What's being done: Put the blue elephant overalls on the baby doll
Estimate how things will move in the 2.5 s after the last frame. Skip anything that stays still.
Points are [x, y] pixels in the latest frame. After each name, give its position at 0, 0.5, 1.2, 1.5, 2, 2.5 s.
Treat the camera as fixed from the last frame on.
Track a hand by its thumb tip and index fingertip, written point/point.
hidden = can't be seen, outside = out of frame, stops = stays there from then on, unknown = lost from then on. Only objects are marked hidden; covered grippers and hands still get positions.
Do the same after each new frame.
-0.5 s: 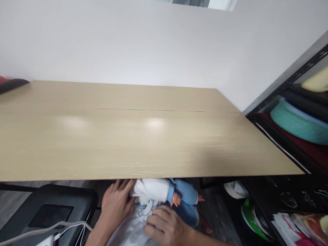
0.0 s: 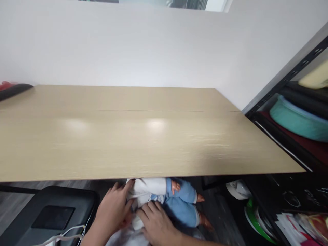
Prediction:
blue elephant overalls: [175, 204] [173, 205] [173, 200] [174, 194] [174, 193] [172, 206]
left hand: [126, 198]/[131, 183] [127, 194]/[131, 181] [133, 211]/[144, 205] [132, 203]/[141, 202] [143, 228]/[149, 215] [134, 228]/[143, 225]
right hand: [135, 231]/[136, 217] [122, 236]/[127, 232] [140, 234]/[147, 235] [162, 238]/[168, 240] [164, 219]/[170, 228] [195, 202]/[197, 199]

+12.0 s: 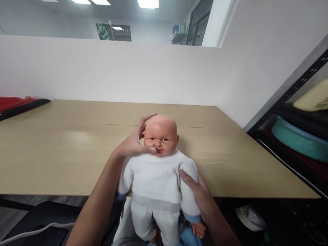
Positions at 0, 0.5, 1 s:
baby doll in white clothes: [157, 188] [161, 150] [162, 135]
left hand: [157, 152]/[156, 116] [164, 118]/[163, 110] [165, 111]/[162, 108]
right hand: [179, 170]/[179, 165] [178, 137]/[176, 140] [177, 127]/[177, 129]

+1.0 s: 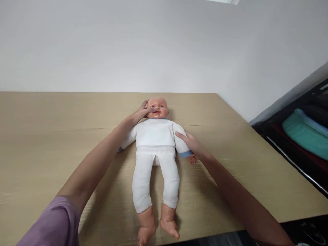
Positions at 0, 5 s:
left hand: [158, 109]/[154, 102] outside
right hand: [175, 132]/[174, 133] outside

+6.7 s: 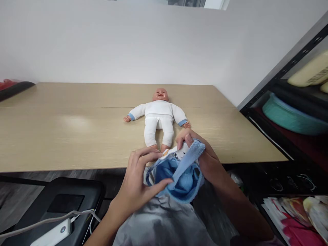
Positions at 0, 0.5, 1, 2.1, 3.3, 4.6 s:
blue elephant overalls: [177, 174] [160, 197] [148, 183] [161, 173] [162, 182] [155, 155]
right hand: [186, 134]/[179, 150] [175, 222]/[145, 178] [160, 161]/[152, 167] [163, 185]/[157, 173] [156, 189]/[151, 169] [158, 153]/[153, 142]

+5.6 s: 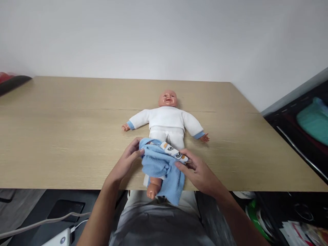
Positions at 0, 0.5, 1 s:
blue elephant overalls: [164, 167] [171, 171] [172, 172]
left hand: [146, 148]/[149, 144] [174, 164]/[169, 158] [178, 167]/[171, 159]
right hand: [174, 163]/[172, 157] [175, 168]/[173, 163] [177, 166]/[174, 169]

